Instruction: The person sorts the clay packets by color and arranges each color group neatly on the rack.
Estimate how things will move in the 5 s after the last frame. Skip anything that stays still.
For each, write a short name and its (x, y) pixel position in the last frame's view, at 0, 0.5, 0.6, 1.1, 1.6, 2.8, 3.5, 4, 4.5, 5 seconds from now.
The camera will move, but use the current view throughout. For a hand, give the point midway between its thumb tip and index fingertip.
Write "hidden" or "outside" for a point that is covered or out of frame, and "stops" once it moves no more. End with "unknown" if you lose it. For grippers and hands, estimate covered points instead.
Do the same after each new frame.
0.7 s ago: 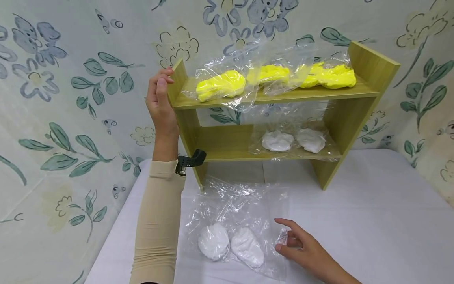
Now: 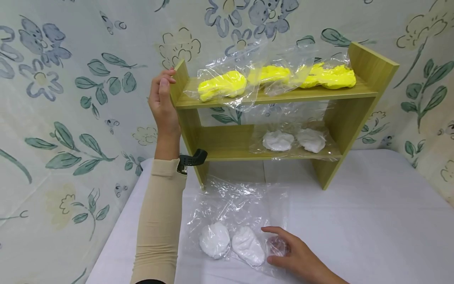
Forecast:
white clay packet: (248, 245) (248, 245) (248, 246) (249, 245) (251, 244) (265, 234) (269, 227) (270, 226) (271, 232) (275, 226)
right hand: (269, 245) (264, 251) (265, 251) (267, 250) (266, 248) (279, 237) (285, 231) (288, 231) (292, 238) (300, 235)

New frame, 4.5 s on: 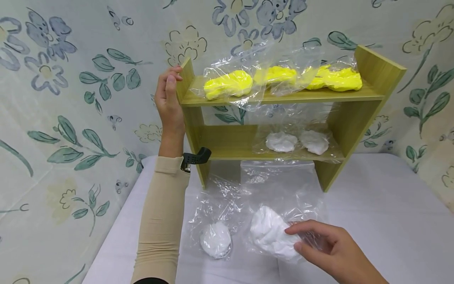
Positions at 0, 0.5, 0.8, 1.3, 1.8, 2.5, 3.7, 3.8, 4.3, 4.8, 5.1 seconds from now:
white clay packet: (275, 233) (279, 226) (283, 208) (278, 174) (268, 158) (255, 140) (257, 139) (256, 139) (253, 142) stops
right hand: (296, 238) (304, 235) (309, 217) (301, 181) (286, 161) (269, 141) (272, 136) (272, 136) (275, 136) (285, 138) (284, 145)

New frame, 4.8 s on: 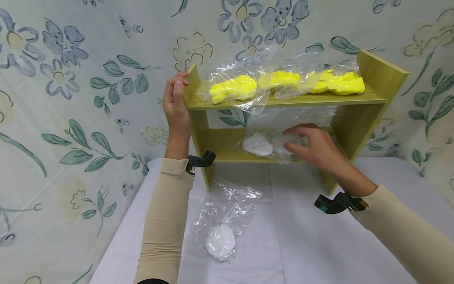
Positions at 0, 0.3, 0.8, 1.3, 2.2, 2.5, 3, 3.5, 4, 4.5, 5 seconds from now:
white clay packet: (221, 242) (221, 242) (221, 242) (221, 242) (221, 242) (221, 242) (221, 242) (219, 234) (219, 229) (226, 229) (239, 221)
right hand: (289, 140) (288, 147) (279, 171) (266, 192) (251, 221) (247, 230) (241, 236) (235, 231) (236, 226) (240, 221) (250, 214)

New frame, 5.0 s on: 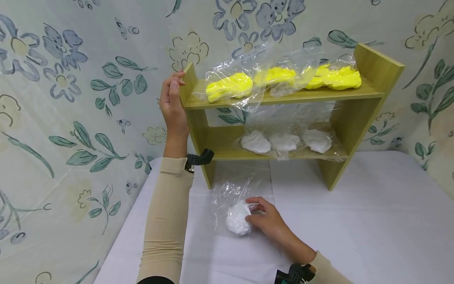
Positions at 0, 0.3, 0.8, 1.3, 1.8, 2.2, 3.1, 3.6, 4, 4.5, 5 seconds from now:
white clay packet: (239, 218) (245, 211) (256, 201) (258, 203) (263, 214) (272, 222) (288, 200) (278, 167) (257, 151) (241, 139) (233, 139)
right hand: (250, 211) (257, 203) (269, 192) (271, 195) (278, 204) (289, 212) (307, 192) (292, 157) (272, 141) (254, 130) (244, 129)

